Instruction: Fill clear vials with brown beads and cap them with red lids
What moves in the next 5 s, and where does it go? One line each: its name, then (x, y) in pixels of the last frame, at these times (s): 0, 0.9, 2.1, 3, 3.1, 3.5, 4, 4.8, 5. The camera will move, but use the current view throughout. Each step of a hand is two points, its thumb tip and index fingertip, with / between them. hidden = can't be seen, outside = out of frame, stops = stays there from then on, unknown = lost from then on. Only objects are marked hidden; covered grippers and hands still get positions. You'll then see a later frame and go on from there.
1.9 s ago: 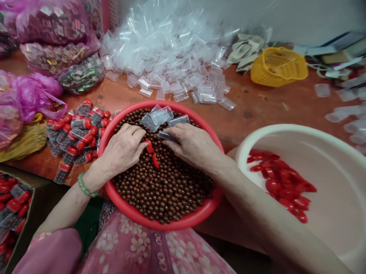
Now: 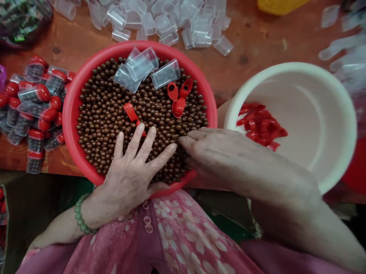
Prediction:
clear plastic vial: hidden (157, 140) (143, 139) (122, 139) (113, 135) (107, 129) (101, 128) (106, 130) (109, 132)
red flip lid: (133, 116) (133, 116) (133, 116) (133, 116) (133, 116) (124, 107) (133, 95) (113, 114) (111, 119)
left hand: (165, 182)/(174, 145) (161, 160)/(149, 115) (160, 149)/(167, 131) (138, 156)/(142, 131) (133, 149)/(136, 127) (118, 129)/(126, 124) (119, 129)/(116, 123) (126, 135)/(124, 126) (127, 137)/(125, 127)
right hand: (195, 154)/(191, 162) (157, 152)/(147, 131) (150, 158)/(153, 144) (154, 141)/(149, 124) (156, 137)/(151, 123) (135, 117)/(133, 115) (129, 108)/(130, 85) (126, 124)/(105, 111) (125, 126)/(102, 116)

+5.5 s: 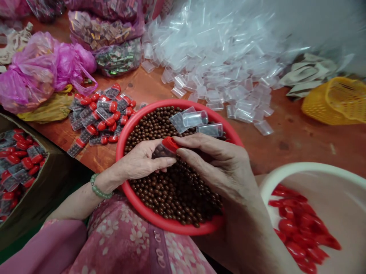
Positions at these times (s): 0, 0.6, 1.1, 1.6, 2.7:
clear plastic vial: (162, 152) (159, 152) (155, 143) (157, 140) (100, 113)
red flip lid: (170, 145) (168, 147) (176, 141) (166, 134) (111, 107)
left hand: (188, 164)/(174, 159) (186, 161)/(173, 164) (182, 145)/(172, 154) (183, 143)/(175, 153) (124, 112)/(127, 113)
right hand: (178, 152)/(169, 143) (178, 158)/(161, 156) (183, 147)/(190, 127) (149, 168)/(167, 126) (165, 152)/(169, 129)

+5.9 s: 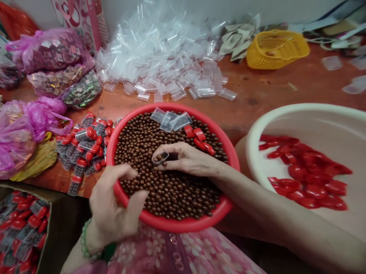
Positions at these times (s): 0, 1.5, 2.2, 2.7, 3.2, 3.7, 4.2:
clear plastic vial: (160, 158) (155, 172) (156, 179) (153, 174) (151, 171) (153, 165) (147, 165)
red flip lid: (204, 142) (204, 142) (204, 142) (204, 142) (204, 142) (193, 143) (178, 161)
left hand: (140, 197)/(129, 172) (167, 179)/(164, 168) (174, 189)/(173, 173) (176, 187)/(176, 182) (165, 179)/(169, 172) (166, 172)/(170, 163) (165, 169)/(166, 164)
right hand: (157, 167)/(152, 164) (164, 160)/(161, 160) (169, 206)/(148, 167) (188, 223)/(173, 165) (223, 149)/(195, 129) (190, 152)/(193, 137) (183, 167)/(182, 165)

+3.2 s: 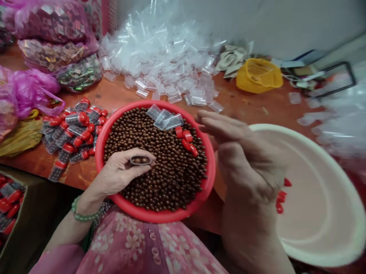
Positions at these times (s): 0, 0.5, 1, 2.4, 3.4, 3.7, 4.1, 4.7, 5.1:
clear plastic vial: (140, 161) (143, 156) (138, 154) (136, 158) (145, 167) (143, 168) (141, 166) (137, 165) (137, 165)
red flip lid: (190, 142) (180, 143) (165, 155) (152, 160) (146, 154) (142, 155) (141, 154) (139, 155) (139, 147)
left hand: (152, 169)/(157, 164) (153, 163)/(158, 156) (153, 160)/(154, 156) (158, 157)/(152, 158) (169, 174)/(154, 187) (165, 175)/(150, 187) (163, 172)/(149, 184) (156, 169)/(146, 183) (125, 138)/(153, 168)
right hand: (208, 146)/(187, 126) (177, 151)/(181, 138) (169, 162)/(169, 159) (151, 160)/(163, 166) (149, 155)/(148, 151) (145, 154)/(145, 152) (146, 152)/(146, 151) (147, 155)/(146, 154) (133, 172)/(132, 141)

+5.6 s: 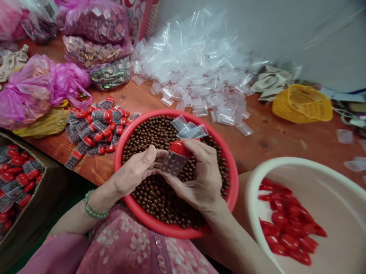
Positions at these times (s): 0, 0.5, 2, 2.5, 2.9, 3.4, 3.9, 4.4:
clear plastic vial: (173, 163) (179, 161) (175, 161) (164, 169) (162, 161) (160, 159) (165, 162) (165, 160)
red flip lid: (180, 148) (185, 144) (180, 149) (173, 162) (173, 158) (173, 156) (177, 160) (176, 159)
left hand: (154, 144)/(176, 157) (182, 166)/(192, 174) (192, 160)/(185, 170) (190, 178)/(179, 178) (170, 166)/(173, 161) (168, 167)/(170, 143) (172, 175)/(174, 147) (174, 176)/(176, 143)
right hand: (166, 166)/(191, 139) (167, 167)/(182, 139) (169, 169)/(179, 144) (164, 175)/(174, 144) (159, 182)/(166, 145) (172, 166)/(173, 145) (179, 170)/(172, 154) (188, 166)/(173, 152)

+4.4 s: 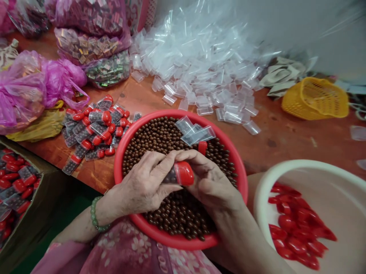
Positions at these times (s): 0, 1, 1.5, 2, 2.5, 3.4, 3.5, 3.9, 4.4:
clear plastic vial: (170, 175) (103, 128) (85, 116) stops
red flip lid: (184, 174) (176, 185) (89, 108) stops
clear plastic vial: (202, 135) (202, 135) (202, 135) (202, 131) (188, 144) (179, 175) (177, 174) (167, 170) (178, 165)
left hand: (180, 189)/(182, 153) (176, 188)/(178, 178) (94, 118)/(90, 102) (173, 140)/(176, 130) (177, 144)/(180, 146) (159, 158)/(164, 144) (161, 158)/(164, 144) (166, 157)/(171, 142) (173, 173)/(175, 142)
right hand: (198, 182)/(179, 161) (166, 158)/(148, 160) (254, 146)/(244, 142) (205, 141)/(207, 134) (188, 148)/(189, 137) (183, 181)/(182, 178) (177, 176)/(174, 175) (165, 173)/(163, 165) (176, 180)/(171, 160)

